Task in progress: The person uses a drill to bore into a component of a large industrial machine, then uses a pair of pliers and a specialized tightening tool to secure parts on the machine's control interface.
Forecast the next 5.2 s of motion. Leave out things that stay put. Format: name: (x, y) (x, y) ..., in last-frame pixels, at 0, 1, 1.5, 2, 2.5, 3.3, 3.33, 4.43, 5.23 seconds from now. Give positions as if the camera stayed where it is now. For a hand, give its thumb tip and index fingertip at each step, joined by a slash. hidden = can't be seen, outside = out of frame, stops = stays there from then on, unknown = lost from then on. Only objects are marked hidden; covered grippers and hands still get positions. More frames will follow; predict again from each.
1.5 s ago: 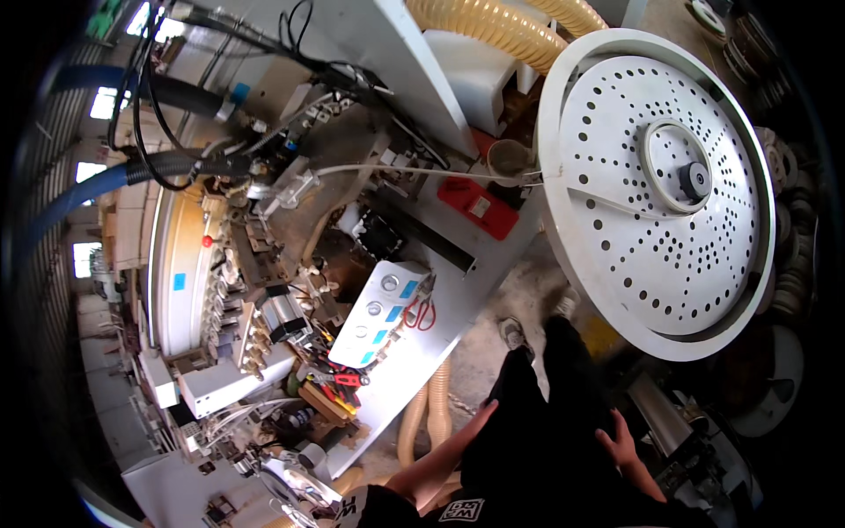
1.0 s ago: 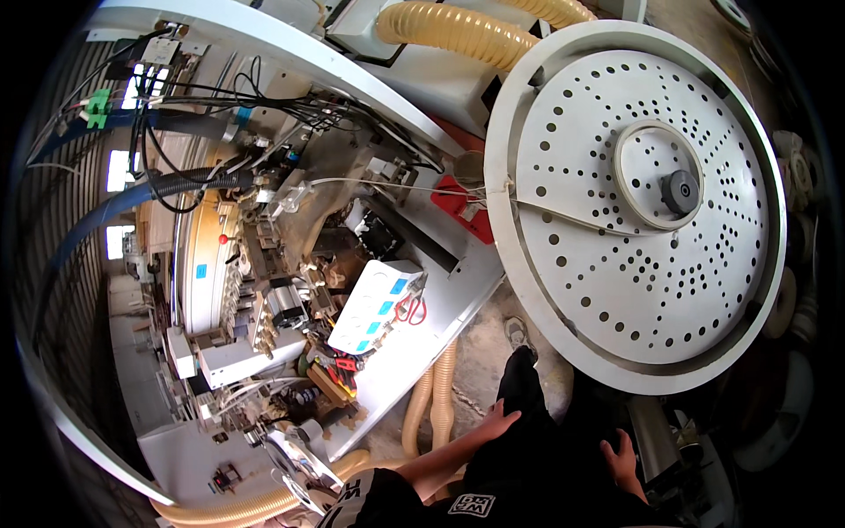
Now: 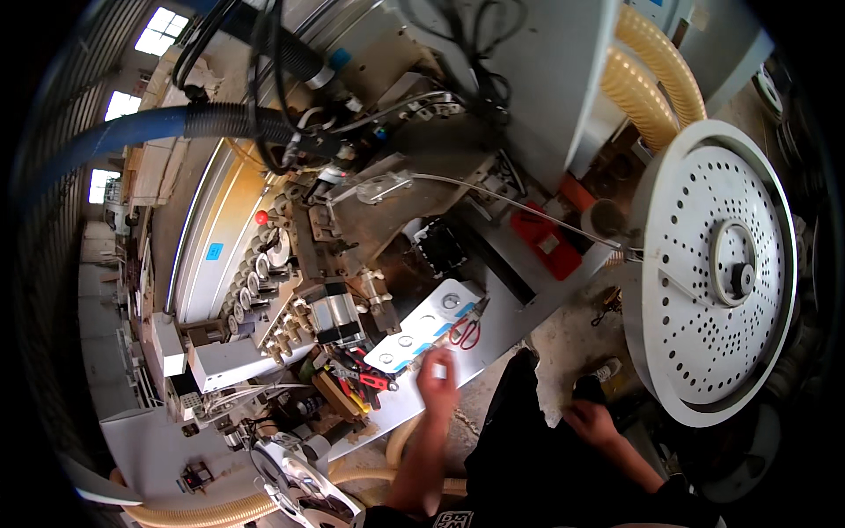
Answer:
left hand: (448, 356)/(446, 348) (361, 309)/(358, 308) (362, 311)/(358, 310) (362, 305)/(358, 305) (360, 305)/(359, 308) (351, 302)/(351, 304) (349, 302)/(349, 303) (598, 359)/(595, 359) (618, 310)/(613, 298)
right hand: (566, 417)/(565, 411) (379, 116)/(381, 108) (378, 106)/(378, 103) (389, 58)/(386, 53) (526, 301)/(522, 287) (624, 372)/(627, 378) (628, 376)/(630, 382) (664, 424)/(659, 421) (598, 441)/(602, 439)

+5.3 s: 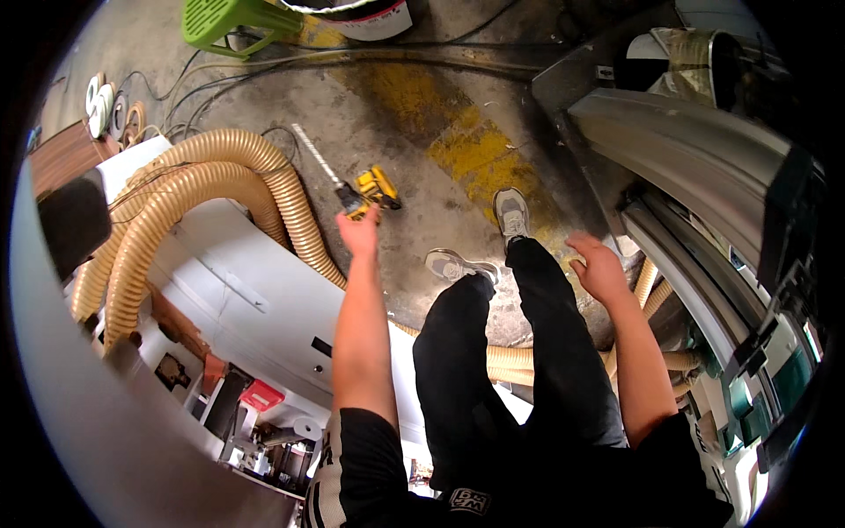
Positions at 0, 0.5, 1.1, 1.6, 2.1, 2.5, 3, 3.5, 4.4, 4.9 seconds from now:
yellow and black cordless drill with long bit: (363, 195) (488, 329) (456, 516) outside outside outside hidden hidden hidden hidden
left hand: (368, 208)/(349, 212) (500, 367)/(468, 347) (480, 510)/(434, 504) (478, 527)/(429, 526) outside outside unknown
right hand: (565, 254)/(567, 243) (563, 333)/(562, 314) outside/(526, 503) outside unknown

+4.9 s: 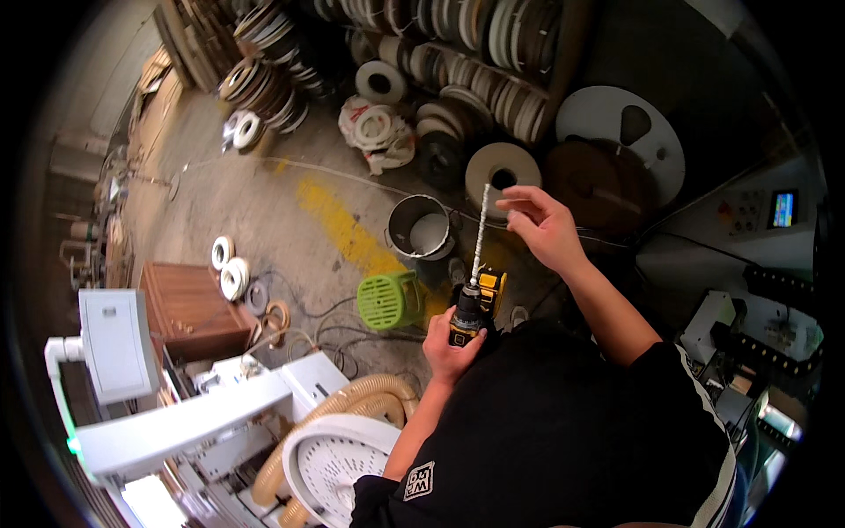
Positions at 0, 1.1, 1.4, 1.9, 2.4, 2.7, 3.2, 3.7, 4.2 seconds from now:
yellow and black cordless drill with long bit: (473, 306) (602, 240) (672, 291) (692, 323) (692, 348) (695, 337) (703, 323) (704, 310) (686, 313)
left hand: (482, 330)/(458, 307) (581, 245)/(601, 221) (654, 283)/(685, 282) (687, 288)/(697, 317) (680, 338)/(673, 351) (682, 340)/(679, 362) (698, 330)/(702, 362) (704, 320)/(710, 349) (676, 314)/(683, 346)
right hand: (517, 217)/(507, 208) (584, 296)/(616, 291) (621, 286)/(644, 281) (662, 296)/(672, 308) (676, 336)/(667, 349) (674, 402)/(674, 397) (686, 392)/(681, 387) (689, 377)/(681, 374) (671, 378)/(671, 378)

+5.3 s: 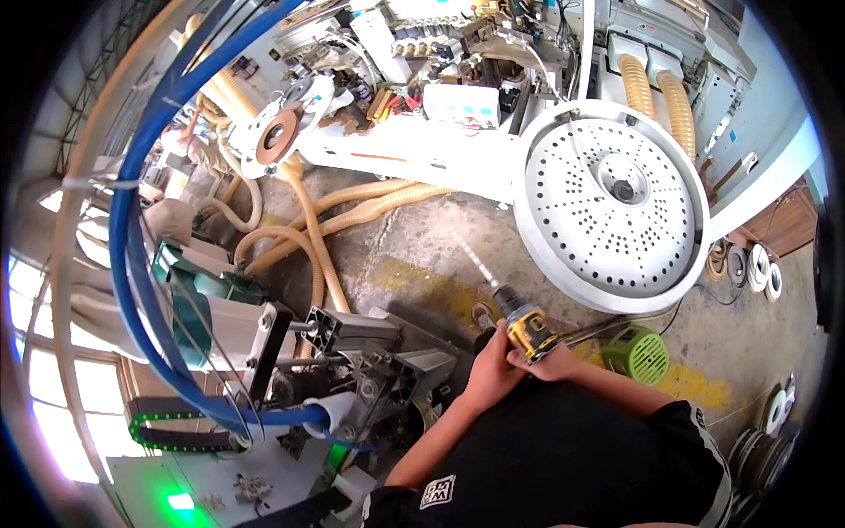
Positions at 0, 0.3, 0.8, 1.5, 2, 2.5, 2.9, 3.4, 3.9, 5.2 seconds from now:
yellow and black cordless drill with long bit: (526, 326) (536, 232) (483, 170) (445, 120) (417, 115) (428, 133) (423, 145) (436, 131) (429, 115) (455, 125)
adjustable wrench with red and black handle: hidden (415, 103) (415, 103) (415, 103) (406, 101) (394, 105) (394, 105) (394, 105) (395, 107) (393, 95)
left hand: (524, 361)/(510, 324) (500, 290)/(495, 253) (428, 200)/(429, 199) (417, 130)/(416, 132) (414, 119)/(412, 122) (385, 142)/(383, 137) (358, 215)/(353, 223) (354, 219)/(352, 222) (398, 133)/(398, 128) (392, 115)/(392, 118)
right hand: (503, 367)/(506, 348) (518, 254)/(517, 231) (460, 184)/(480, 169) (447, 111)/(443, 130) (423, 106)/(418, 123) (418, 130)/(421, 145) (430, 135)/(422, 152) (446, 117)/(438, 135) (436, 103)/(429, 115) (462, 113)/(456, 132)

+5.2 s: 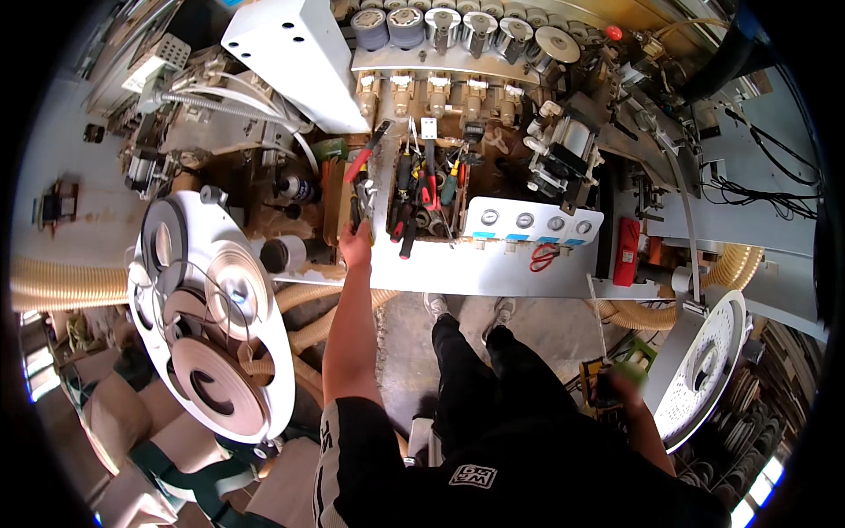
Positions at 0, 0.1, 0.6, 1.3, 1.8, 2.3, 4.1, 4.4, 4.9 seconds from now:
yellow and black cordless drill with long bit: (601, 384) (606, 377) (618, 390) (582, 405) (601, 392) (588, 383) (589, 390) (596, 397) (580, 382)
adjustable wrench with red and black handle: (366, 198) (362, 198) (349, 187) (379, 198) (369, 212) (390, 209) (389, 229) (368, 192) (400, 165)
pliers with yellow and black handles: (357, 211) (353, 205) (329, 174) (367, 176) (349, 197) (412, 230) (397, 211) (344, 176) (416, 228)
left hand: (362, 222)/(363, 226) (361, 216)/(365, 222) (341, 182)/(346, 189) (366, 175)/(373, 181) (366, 214)/(357, 200) (418, 248)/(411, 233) (407, 228)/(395, 229) (356, 178)/(347, 162) (416, 241)/(410, 208)
right hand: (617, 376)/(595, 384) (622, 373)/(600, 378) (635, 383)/(613, 385) (606, 399)/(580, 399) (626, 386)/(598, 386) (612, 372)/(584, 376) (612, 378)/(584, 382) (617, 386)/(590, 388) (589, 370)/(567, 374)

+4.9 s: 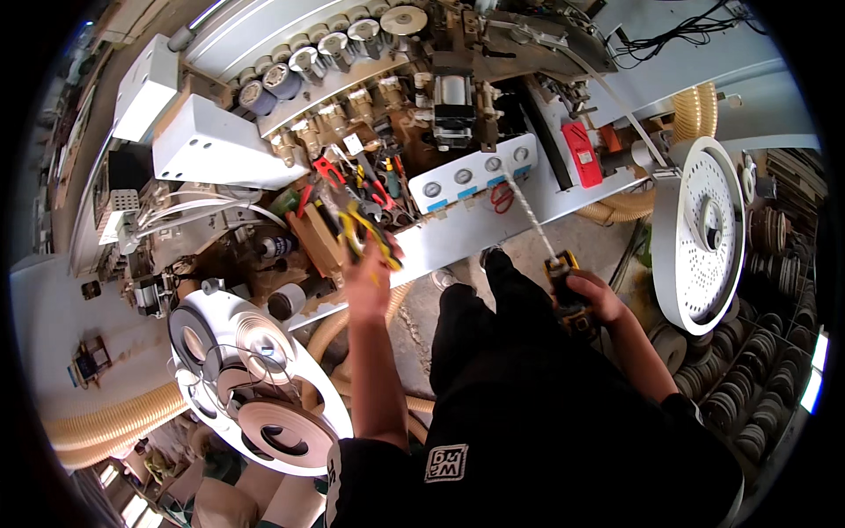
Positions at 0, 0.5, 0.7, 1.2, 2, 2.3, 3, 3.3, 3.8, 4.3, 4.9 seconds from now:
yellow and black cordless drill with long bit: (570, 293) (543, 294) (538, 297) (539, 307) (543, 310) (541, 310) (536, 318) (523, 313) (528, 317) (537, 329) (544, 326)
pliers with yellow and black handles: (362, 232) (444, 315) (465, 315) (480, 328) (475, 335) (478, 335) (473, 335) (451, 335) (454, 340) (462, 344) (468, 345)
left hand: (365, 242)/(351, 219) (456, 329)/(458, 306) (461, 335)/(459, 308) (474, 353)/(475, 322) (463, 370)/(469, 327) (467, 368)/(474, 333) (470, 374)/(469, 337) (458, 377)/(463, 348) (456, 387)/(465, 356) (463, 383)/(469, 364) (467, 387)/(472, 362)
right hand: (571, 279)/(556, 291) (524, 314)/(534, 301) (514, 325)/(527, 304) (515, 334)/(531, 310) (520, 337)/(537, 312) (516, 336)/(537, 315) (551, 300)/(532, 297) (540, 326)/(527, 302) (525, 336)/(513, 303) (532, 350)/(525, 312) (527, 360)/(527, 308)

